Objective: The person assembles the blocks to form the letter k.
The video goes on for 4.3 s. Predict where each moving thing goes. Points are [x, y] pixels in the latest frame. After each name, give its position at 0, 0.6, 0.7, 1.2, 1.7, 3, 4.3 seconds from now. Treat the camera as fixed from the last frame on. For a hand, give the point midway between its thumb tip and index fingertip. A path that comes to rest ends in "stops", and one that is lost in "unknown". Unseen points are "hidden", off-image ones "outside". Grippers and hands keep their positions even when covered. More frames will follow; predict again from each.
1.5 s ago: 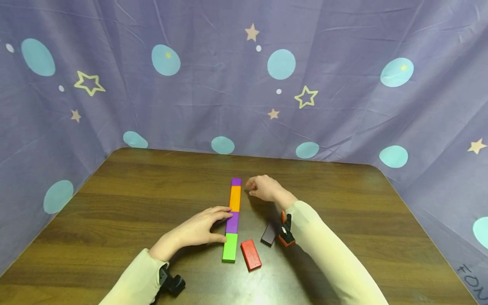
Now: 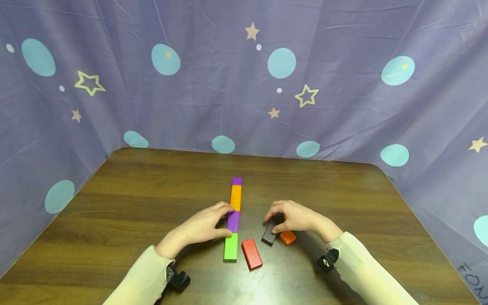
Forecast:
dark brown rectangular block: [270, 234] [270, 232] [270, 232] [267, 230] [262, 224] [254, 211] [251, 209]
right hand: [263, 227] [265, 230] [265, 230] [262, 228] [257, 222] [249, 211] [246, 209]

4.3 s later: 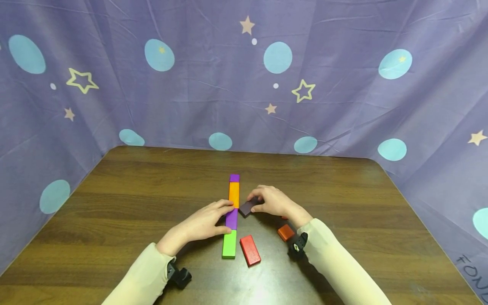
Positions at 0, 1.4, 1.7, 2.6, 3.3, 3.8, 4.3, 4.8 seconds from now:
red rectangular block: [250, 250] [250, 250] [250, 250] [249, 251] [250, 251] [249, 250] [249, 245] [250, 239]
right hand: [243, 206] [251, 218] [249, 229] [243, 250] [244, 248] [242, 253] [243, 247] [247, 241]

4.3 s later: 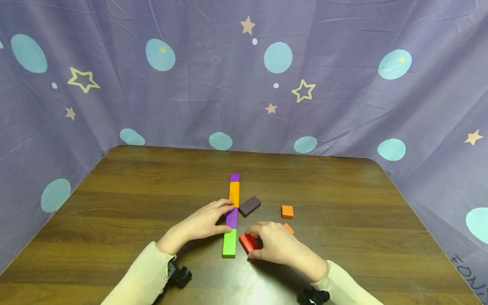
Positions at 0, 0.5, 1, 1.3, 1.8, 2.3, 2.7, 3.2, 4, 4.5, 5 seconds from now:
red rectangular block: [249, 244] [250, 238] [252, 232] stops
right hand: [243, 246] [247, 240] [249, 234] [248, 232] [248, 230] [248, 229] [261, 220] [276, 211] [280, 210] [280, 211] [277, 208]

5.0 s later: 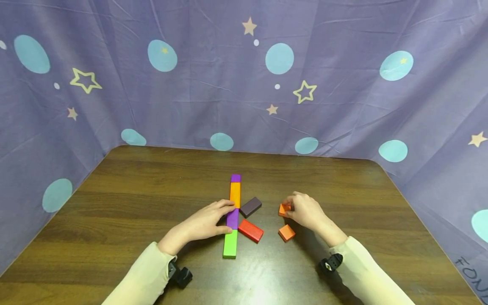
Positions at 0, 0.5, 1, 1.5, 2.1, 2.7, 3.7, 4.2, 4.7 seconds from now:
small orange square block: [284, 210] [280, 208] [275, 205] [271, 201] [264, 198] stops
right hand: [277, 209] [273, 206] [269, 203] [266, 199] [259, 196] [256, 195] [256, 196] [262, 199] [271, 210]

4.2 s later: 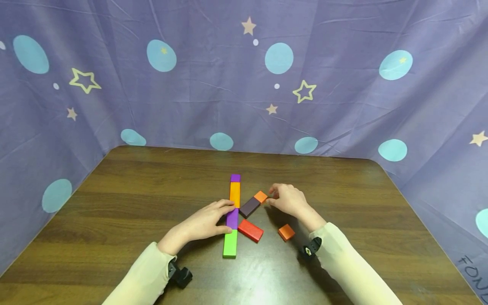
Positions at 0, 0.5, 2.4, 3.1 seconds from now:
small orange square block: [286, 232] [286, 232] [275, 234] hidden
right hand: [262, 198] [271, 209] [268, 236] unknown

